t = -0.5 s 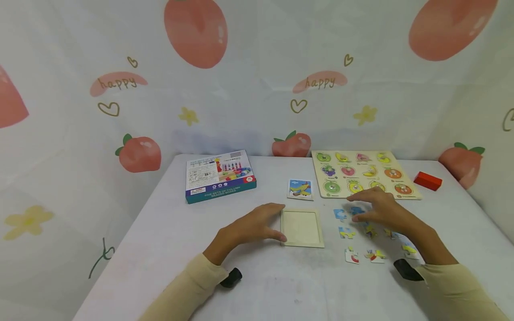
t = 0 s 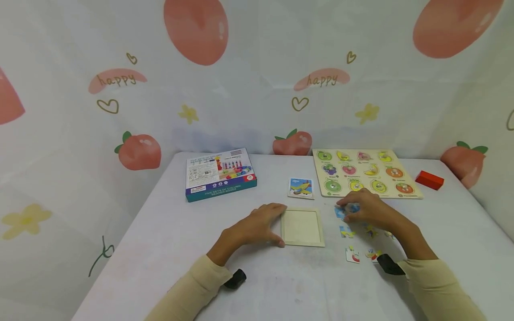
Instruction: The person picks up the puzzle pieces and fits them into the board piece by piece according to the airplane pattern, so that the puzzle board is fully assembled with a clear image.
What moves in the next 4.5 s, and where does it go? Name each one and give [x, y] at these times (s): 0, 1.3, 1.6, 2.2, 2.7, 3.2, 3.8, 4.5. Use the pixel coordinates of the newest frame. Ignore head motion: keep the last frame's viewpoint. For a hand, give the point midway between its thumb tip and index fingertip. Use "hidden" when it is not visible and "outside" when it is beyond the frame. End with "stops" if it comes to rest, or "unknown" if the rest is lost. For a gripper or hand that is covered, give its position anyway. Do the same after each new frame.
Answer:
light blue corner puzzle piece: [340, 212] [337, 212] [324, 215] [302, 216] [290, 216] stops
right hand: [338, 214] [338, 215] [326, 218] [304, 219] [292, 219] [291, 219] [290, 217] [302, 215]

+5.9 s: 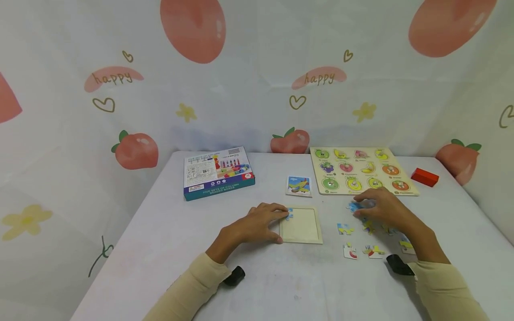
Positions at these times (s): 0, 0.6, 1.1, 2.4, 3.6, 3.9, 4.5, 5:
sky blue edge puzzle piece: [355, 207] [355, 208] [353, 208] [326, 210] [298, 213] stops
right hand: [352, 208] [356, 211] [356, 212] [329, 215] [301, 217] stops

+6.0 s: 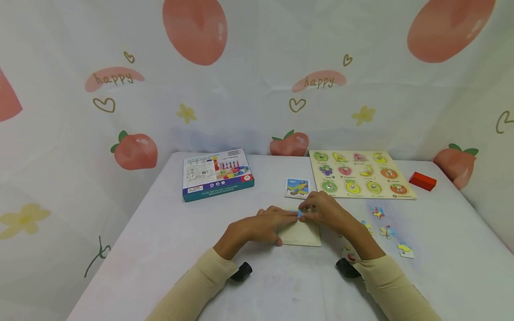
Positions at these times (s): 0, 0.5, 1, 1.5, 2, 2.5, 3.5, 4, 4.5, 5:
blue puzzle piece with red airplane tail: [377, 212] [377, 212] [377, 212] [377, 211] [379, 212] [378, 212] [370, 211] [346, 213] [322, 214] [309, 216]
right hand: [297, 216] [325, 212] [361, 210] [376, 212] [382, 214] [379, 215] [371, 214] [346, 215] [322, 217] [310, 220]

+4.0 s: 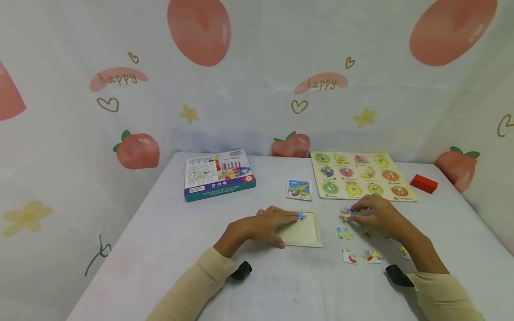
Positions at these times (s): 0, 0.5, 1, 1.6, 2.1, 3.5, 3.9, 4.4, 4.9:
blue puzzle piece with red airplane tail: [347, 214] [323, 215] [310, 217] stops
right hand: [347, 216] [323, 219] [311, 221] [309, 220] [308, 221] [322, 223] [338, 234] [344, 239] [345, 240]

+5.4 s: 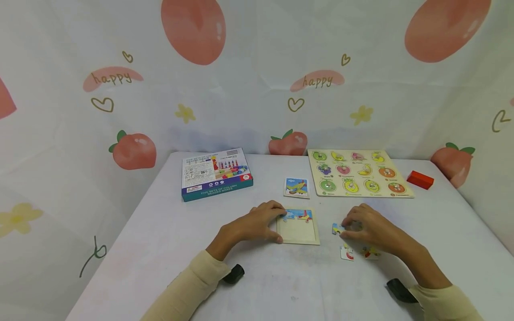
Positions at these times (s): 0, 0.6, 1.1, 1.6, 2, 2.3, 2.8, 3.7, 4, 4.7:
blue and yellow edge puzzle piece: [338, 229] [318, 224] [298, 223] [287, 223] stops
right hand: [340, 236] [321, 229] [301, 226] [289, 226] [287, 227] [288, 227] [287, 227] [287, 224] [295, 221] [332, 223]

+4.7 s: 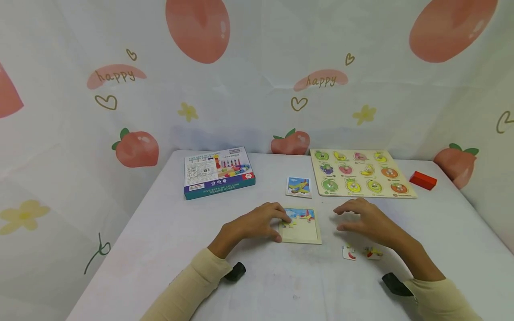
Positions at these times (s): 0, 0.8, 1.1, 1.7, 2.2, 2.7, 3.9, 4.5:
yellow airplane body puzzle piece: [366, 226] [366, 226] [366, 227] [365, 227] [359, 224] [336, 219] [300, 223] [298, 224]
right hand: [334, 223] [368, 230] [368, 233] [366, 234] [361, 231] [339, 225] [302, 227] [297, 227]

